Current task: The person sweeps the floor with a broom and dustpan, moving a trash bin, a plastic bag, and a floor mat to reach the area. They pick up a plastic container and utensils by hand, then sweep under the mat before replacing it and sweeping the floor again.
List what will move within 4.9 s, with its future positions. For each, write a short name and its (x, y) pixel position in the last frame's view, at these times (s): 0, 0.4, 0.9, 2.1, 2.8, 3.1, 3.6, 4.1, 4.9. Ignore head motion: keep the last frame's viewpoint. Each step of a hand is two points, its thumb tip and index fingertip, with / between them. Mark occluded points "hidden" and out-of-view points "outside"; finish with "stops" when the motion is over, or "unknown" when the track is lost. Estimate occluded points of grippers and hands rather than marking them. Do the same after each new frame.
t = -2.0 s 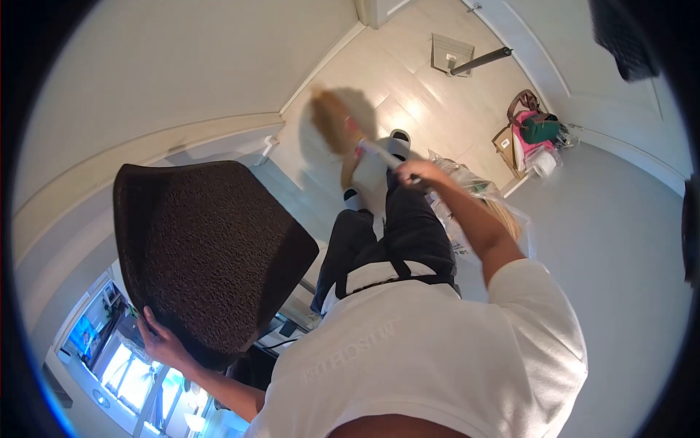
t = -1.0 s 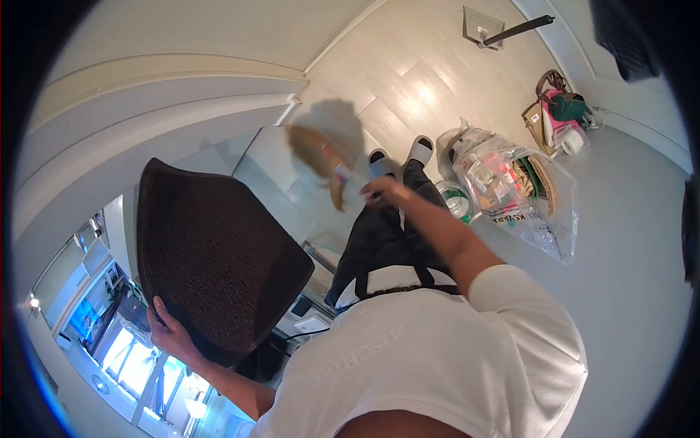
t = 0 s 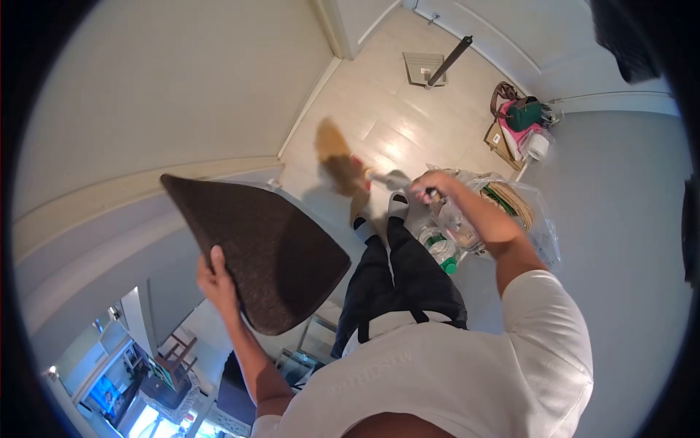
straw broom with white handle: (359, 171) (412, 109) (422, 102) (419, 110) (476, 87) (457, 51) (466, 4) (456, 19) (426, 6)
dark brown floor mat: (262, 250) (315, 168) (328, 108) (347, 129) (357, 92) stops
gray dustpan with long black handle: (425, 71) (425, 71) (425, 71) (425, 71) (431, 56) (423, 36) (387, 40) (383, 46) (376, 51)
left hand: (215, 249)/(218, 251) (288, 136)/(285, 135) (307, 113)/(308, 114) (323, 171)/(322, 176) (456, 35)/(459, 37) (414, 16)/(411, 16) (370, 17)/(366, 19) (372, 18)/(371, 20) (361, 19)/(358, 21)
right hand: (414, 194)/(413, 192) (456, 122)/(461, 125) (500, 165)/(499, 156) (467, 217)/(474, 199) (472, 128)/(477, 140) (442, 68)/(446, 76) (475, 47)/(475, 50) (431, 50)/(436, 52) (424, 45)/(434, 45)

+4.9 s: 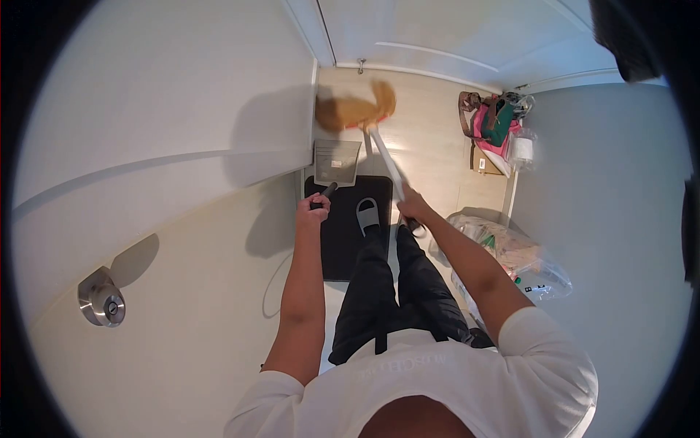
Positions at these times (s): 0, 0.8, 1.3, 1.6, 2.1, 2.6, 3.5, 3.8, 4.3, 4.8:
straw broom with white handle: (370, 125) (392, 153) (446, 201) (408, 170) (416, 146) (389, 160) (394, 110) (359, 107) (421, 117) (392, 179)
gray dustpan with long black handle: (336, 164) (349, 164) (357, 127) (368, 93) (369, 92) (364, 92) (345, 152) (340, 151) (334, 156) (334, 177)
left hand: (317, 194)/(316, 199) (317, 195)/(319, 198) (312, 193)/(314, 197) (298, 189)/(302, 193) (287, 202)/(290, 208) (284, 215)/(287, 221) (319, 184)/(317, 190) (308, 183)/(307, 185) (308, 197)/(307, 201) (313, 208)/(312, 212)
right hand: (400, 200)/(405, 180) (412, 219)/(411, 212) (439, 261)/(441, 266) (395, 208)/(404, 212) (436, 226)/(429, 228) (403, 203)/(409, 210) (369, 156)/(369, 156) (372, 173)/(377, 160) (468, 207)/(469, 186) (429, 253)/(432, 233)

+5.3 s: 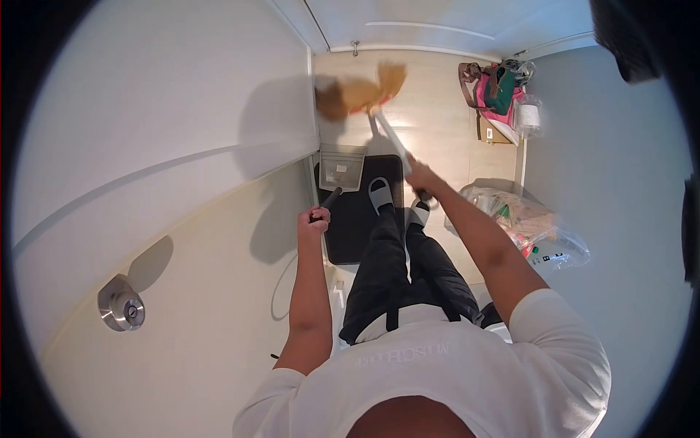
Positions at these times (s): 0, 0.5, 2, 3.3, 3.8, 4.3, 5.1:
straw broom with white handle: (375, 109) (455, 153) (443, 144) (394, 181) (396, 90) (389, 178) (467, 190)
gray dustpan with long black handle: (341, 169) (342, 166) (352, 183) (344, 195) (340, 190) (335, 191) (402, 147)
left hand: (316, 206)/(315, 209) (313, 208)/(314, 211) (321, 219)/(323, 218) (312, 233)/(313, 237) (311, 236)/(314, 240) (309, 233)/(312, 236) (341, 254)/(340, 257)
right hand: (408, 174)/(411, 152) (462, 240)/(469, 226) (451, 235)/(460, 211) (433, 253)/(434, 230) (405, 151)/(405, 146) (436, 255)/(436, 230) (492, 334)/(499, 324)

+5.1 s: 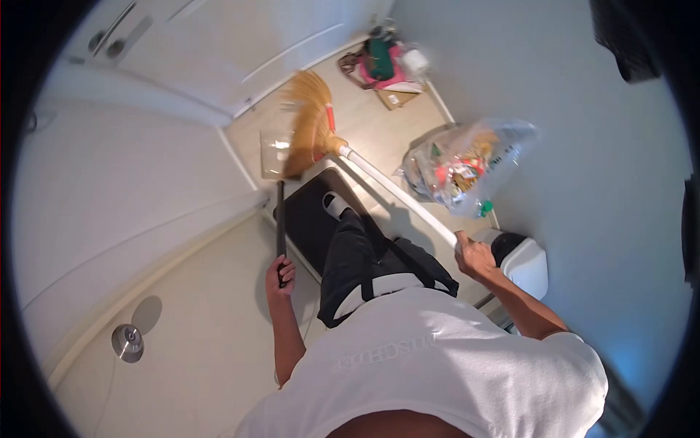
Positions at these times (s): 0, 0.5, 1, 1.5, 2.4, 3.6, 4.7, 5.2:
straw broom with white handle: (340, 148) (549, 191) (569, 252) (541, 265) (527, 253) (545, 178) (334, 139) (339, 125)
gray dustpan with long black handle: (279, 153) (544, 179) (568, 273) (558, 275) (564, 284) (441, 217) (318, 150) (280, 154)
left hand: (282, 257)/(283, 260) (415, 340)/(409, 310) (475, 358)/(473, 333) (468, 349)/(483, 337) (478, 360)/(481, 341) (361, 339)/(357, 327) (289, 162)/(288, 164) (250, 186)/(250, 188)
right hand: (461, 254)/(462, 239) (515, 342)/(521, 339) (496, 370)/(500, 370) (490, 377)/(495, 377) (482, 363)/(486, 364) (497, 336)/(500, 327) (371, 217)/(372, 212) (333, 185)/(342, 177)

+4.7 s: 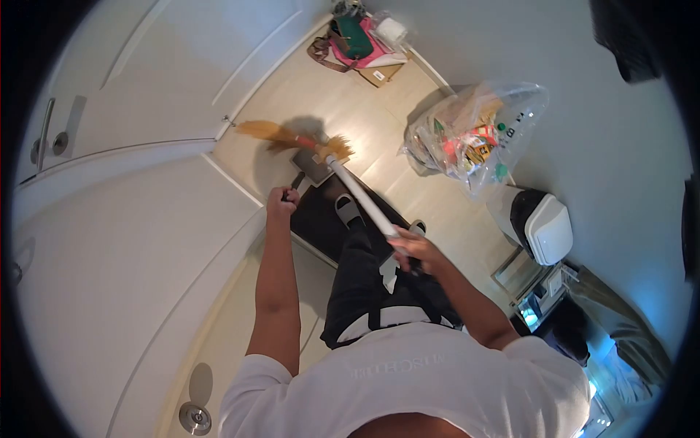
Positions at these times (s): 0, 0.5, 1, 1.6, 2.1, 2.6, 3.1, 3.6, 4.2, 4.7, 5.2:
straw broom with white handle: (329, 159) (330, 132) (298, 106) (269, 153) (273, 180) (300, 201) (275, 150) (342, 114) (369, 190) (397, 201) (414, 137)
gray dustpan with long black handle: (314, 164) (275, 178) (265, 194) (258, 208) (261, 214) (217, 173) (214, 162) (259, 182) (278, 178) (315, 172) (309, 170)
left hand: (287, 186)/(287, 189) (254, 220)/(255, 223) (257, 239)/(259, 241) (257, 243)/(259, 247) (261, 245)/(262, 250) (241, 255)/(243, 258) (229, 261)/(233, 264) (248, 235)/(250, 238) (254, 231)/(256, 234) (263, 215)/(264, 219) (265, 222)/(266, 226)
right hand: (392, 239)/(391, 230) (341, 200)/(348, 187) (315, 166)/(317, 158) (342, 192)/(340, 176) (343, 200)/(336, 186) (372, 277)/(365, 271) (328, 192)/(328, 180) (368, 174)/(369, 168) (442, 288)/(443, 268) (391, 262)/(392, 261) (466, 234)/(466, 208)

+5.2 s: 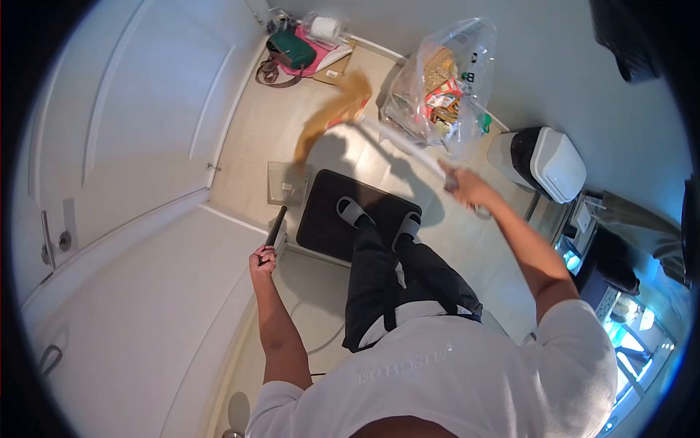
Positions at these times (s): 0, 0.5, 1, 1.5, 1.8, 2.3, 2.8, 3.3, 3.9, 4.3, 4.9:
straw broom with white handle: (359, 116) (307, 163) (258, 117) (284, 195) (290, 153) (431, 205) (527, 250) (529, 225) (511, 227) (533, 253) (514, 276)
gray dustpan with long black handle: (288, 184) (281, 193) (265, 209) (271, 212) (277, 209) (308, 196) (449, 186) (477, 187) (476, 185) (465, 194) (617, 141)
left hand: (263, 244)/(264, 247) (264, 245)/(264, 249) (260, 262)/(262, 264) (262, 259)/(262, 263) (264, 260)/(263, 265) (289, 256)/(290, 260) (400, 219)/(399, 224) (444, 202)/(444, 203) (444, 197)/(444, 200) (416, 231)/(415, 235) (511, 350)/(493, 324)
right hand: (447, 192)/(440, 166) (350, 223)/(351, 208) (309, 161)/(308, 149) (350, 215)/(347, 199) (347, 199)/(344, 185) (486, 289)/(486, 270) (527, 244)/(528, 247) (538, 286)/(536, 276) (500, 278)/(500, 269) (526, 318)/(523, 311) (502, 291)/(504, 291)

